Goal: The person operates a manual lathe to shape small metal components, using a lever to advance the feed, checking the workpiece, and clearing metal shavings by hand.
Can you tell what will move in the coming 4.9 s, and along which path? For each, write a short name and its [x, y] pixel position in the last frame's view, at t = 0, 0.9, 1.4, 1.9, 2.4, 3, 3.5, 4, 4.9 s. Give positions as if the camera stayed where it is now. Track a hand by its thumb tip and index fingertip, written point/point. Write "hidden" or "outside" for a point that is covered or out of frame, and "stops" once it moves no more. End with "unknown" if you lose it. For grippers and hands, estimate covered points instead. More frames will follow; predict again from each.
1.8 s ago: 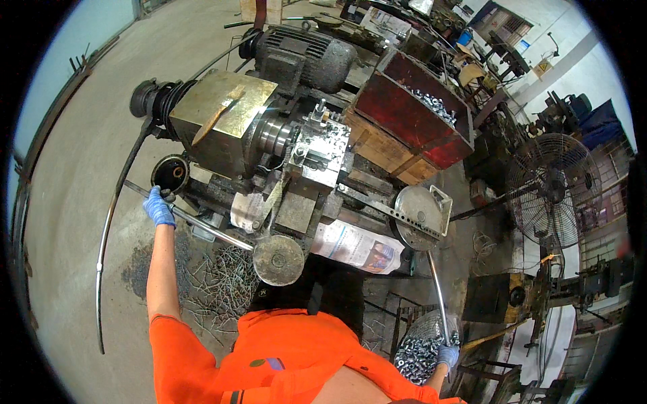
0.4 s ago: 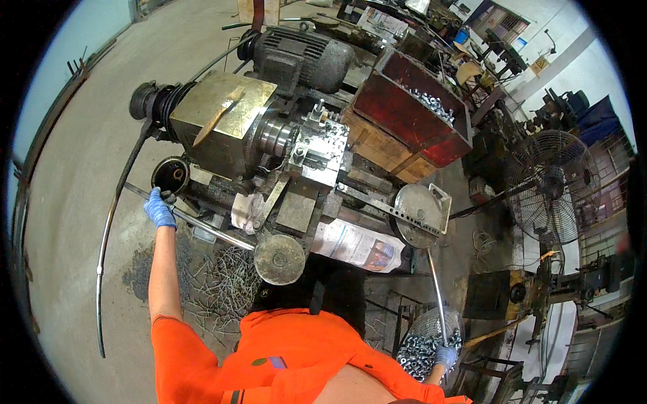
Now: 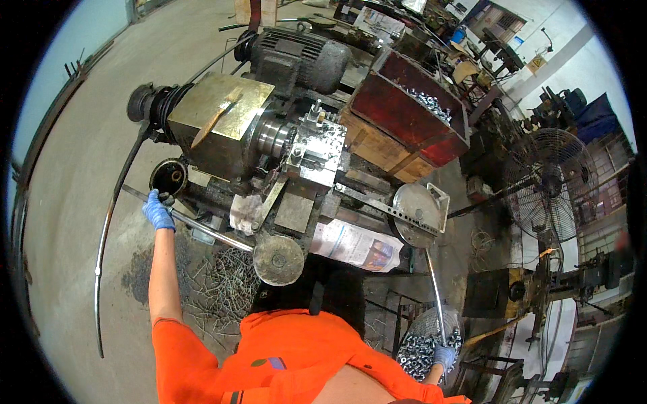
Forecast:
long curved clamping lever: [107, 219] [107, 219] [107, 219] [107, 219] [107, 219] [107, 219] [136, 201] [139, 182] [125, 216]
steel feed lever on disc: [435, 291] [436, 291] [459, 235] [468, 244] stops
small metal fitting: [168, 200] [166, 199] [170, 204] hidden hidden [135, 199] hidden hidden hidden
small metal fitting: hidden hidden hidden [429, 277] [425, 284] [342, 158] hidden hidden [416, 177]
left hand: [156, 188]/[158, 189] [154, 187]/[158, 191] [160, 190]/[163, 194] [190, 222]/[184, 218] [206, 233]/[201, 231] [138, 206]/[136, 201] [138, 236]/[132, 248] [143, 225]/[130, 226] [209, 126]/[205, 113]
right hand: [438, 346]/[447, 350] [437, 309]/[444, 312] [462, 237]/[469, 233] [422, 273]/[431, 274] [417, 280]/[424, 281] [327, 161]/[335, 154] [265, 154]/[284, 147] [265, 152]/[283, 145] [403, 174]/[413, 163]

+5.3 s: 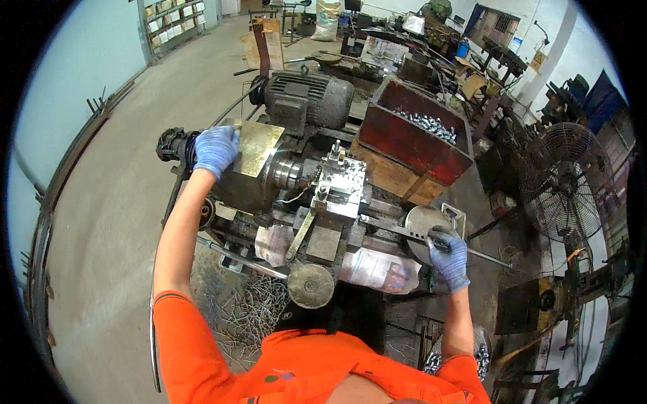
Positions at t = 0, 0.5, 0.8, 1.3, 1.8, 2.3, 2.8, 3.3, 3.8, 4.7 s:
wooden-handled brush: [235, 133] [307, 183] [299, 197] [310, 182] [263, 160] [245, 155] stops
small metal fitting: [439, 241] [449, 257] [446, 260] [446, 265] [449, 275] [461, 309] hidden hidden hidden hidden
small metal fitting: hidden hidden hidden hidden hidden hidden hidden hidden [456, 319] [326, 252]
left hand: [238, 132]/[230, 135] [306, 187]/[300, 188] [294, 200]/[288, 202] [304, 189]/[301, 185] [257, 168]/[253, 163] [207, 180]/[200, 170] [238, 225]/[231, 233] [234, 225]/[225, 227] [259, 217]/[253, 215] [330, 254]/[316, 264]
right hand: [428, 242]/[432, 235] [438, 256]/[442, 249] [436, 258]/[438, 251] [435, 264]/[439, 257] [438, 271]/[443, 267] [456, 303]/[460, 305] [465, 356]/[467, 362] [445, 360]/[450, 362] [452, 318]/[449, 317] [320, 284]/[339, 274]

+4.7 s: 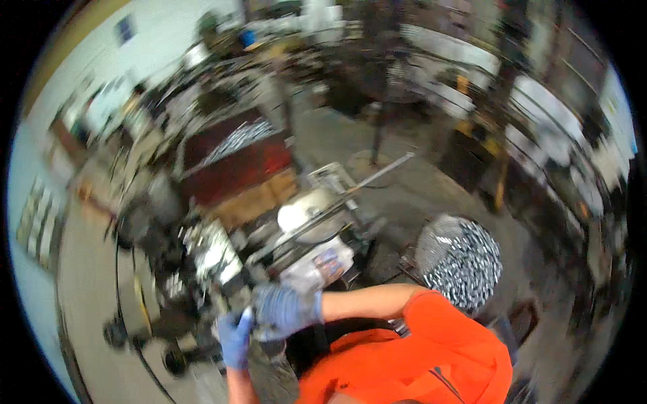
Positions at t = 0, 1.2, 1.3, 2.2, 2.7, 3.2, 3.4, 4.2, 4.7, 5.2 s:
long curved clamping lever: [150, 372] [172, 396] [172, 396] outside outside stops
steel feed lever on disc: [382, 172] [382, 172] [382, 172] [382, 172] [382, 172] [388, 170] [391, 169] [424, 208] stops
lathe carriage with tool block: [212, 252] [212, 252] [212, 252] [212, 252] [212, 252] [212, 252] [226, 248] stops
perforated steel link bar: [300, 228] [300, 228] [300, 228] [300, 228] [300, 228] [300, 228] [315, 219] stops
small metal fitting: [246, 311] hidden hidden hidden hidden hidden [189, 389] [178, 351] stops
left hand: [250, 309]/[253, 322] outside outside outside [236, 359]/[232, 364] [216, 375]/[211, 374] [194, 388]/[188, 386] [184, 351]/[182, 355] stops
right hand: [261, 336]/[270, 315] [204, 289]/[206, 272] [204, 291]/[207, 275] [197, 289]/[208, 273] [265, 225]/[269, 218] [370, 176]/[374, 169] [389, 177]/[391, 164] [466, 226]/[471, 222] [467, 231]/[475, 227] [466, 233]/[475, 228]

